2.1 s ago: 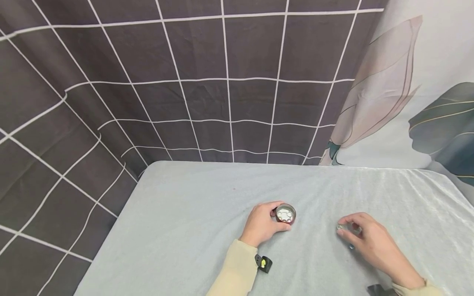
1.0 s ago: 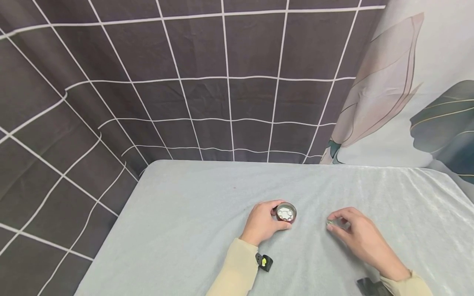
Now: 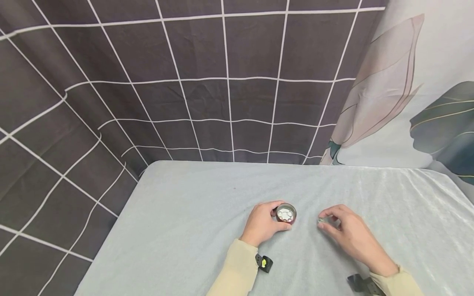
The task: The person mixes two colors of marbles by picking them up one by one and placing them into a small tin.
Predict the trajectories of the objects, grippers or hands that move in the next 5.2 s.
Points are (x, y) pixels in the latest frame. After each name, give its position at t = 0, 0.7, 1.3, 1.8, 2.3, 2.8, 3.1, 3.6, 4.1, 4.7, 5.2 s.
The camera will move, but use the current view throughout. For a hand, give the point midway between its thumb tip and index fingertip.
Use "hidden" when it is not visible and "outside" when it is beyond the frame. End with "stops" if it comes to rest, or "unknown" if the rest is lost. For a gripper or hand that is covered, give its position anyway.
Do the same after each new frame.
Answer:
pale green glass marble: (321, 220) (312, 217) (308, 216) (302, 214) (298, 213) (295, 212) (294, 212) (293, 212) (287, 216) hidden hidden
right hand: (323, 222) (316, 219) (310, 218) (305, 217) (300, 215) (297, 214) (296, 215) (295, 214) (296, 213) (301, 213) (308, 214)

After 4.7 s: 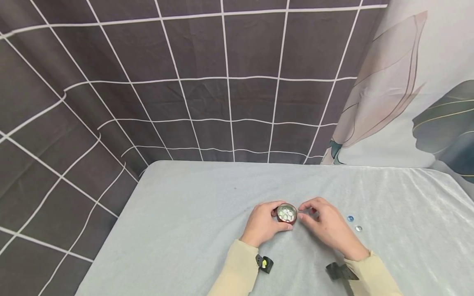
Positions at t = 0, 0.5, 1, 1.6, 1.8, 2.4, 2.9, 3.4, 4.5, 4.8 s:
right hand: (302, 213) (309, 214) (314, 215) (323, 217) (325, 217) (334, 218) (342, 218) (349, 219) (355, 219) (355, 220)

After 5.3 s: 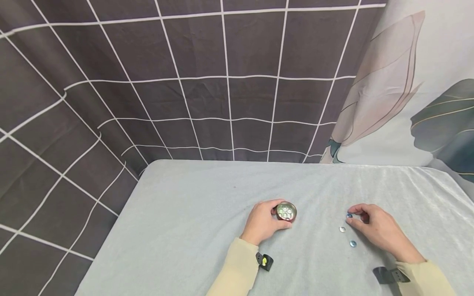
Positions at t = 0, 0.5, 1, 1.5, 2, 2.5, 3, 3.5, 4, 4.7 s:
dark blue glass marble: (350, 215) (349, 216) (349, 216) (349, 216) (350, 215) (349, 214) (348, 214) (345, 212) (337, 210) (329, 209)
right hand: (353, 217) (353, 217) (354, 218) (353, 218) (353, 218) (353, 218) (351, 217) (348, 215) (340, 212) (331, 211)

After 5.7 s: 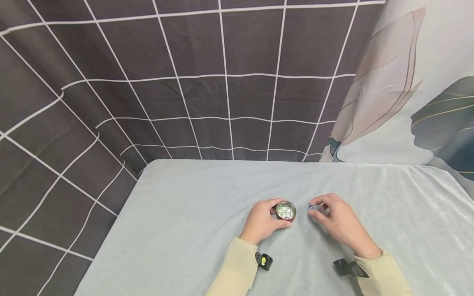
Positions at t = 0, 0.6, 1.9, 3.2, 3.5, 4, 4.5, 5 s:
dark blue glass marble: (311, 207) (305, 208) (296, 209) (289, 216) stops
right hand: (314, 210) (307, 210) (298, 212) (297, 215) (299, 215) (304, 216) (312, 218) (323, 218)

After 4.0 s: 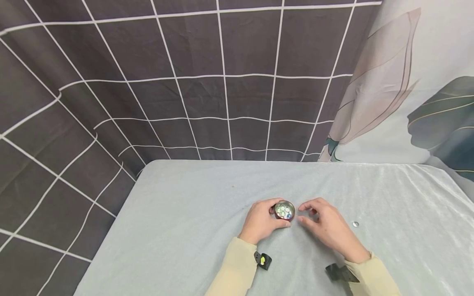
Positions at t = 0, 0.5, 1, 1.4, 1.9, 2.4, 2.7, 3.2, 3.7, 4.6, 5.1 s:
right hand: (302, 215) (310, 217) (322, 217) (337, 215) (349, 217) (354, 219) (358, 225) stops

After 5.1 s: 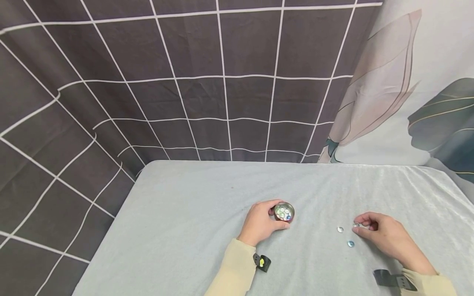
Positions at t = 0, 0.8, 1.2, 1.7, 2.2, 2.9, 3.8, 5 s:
clear glass marble: (355, 225) (355, 224) (354, 222) (352, 219) (346, 217) (333, 215) (316, 213) (295, 210)
right hand: (359, 226) (359, 226) (357, 224) (354, 222) (349, 220) (335, 218) (318, 216) (297, 212)

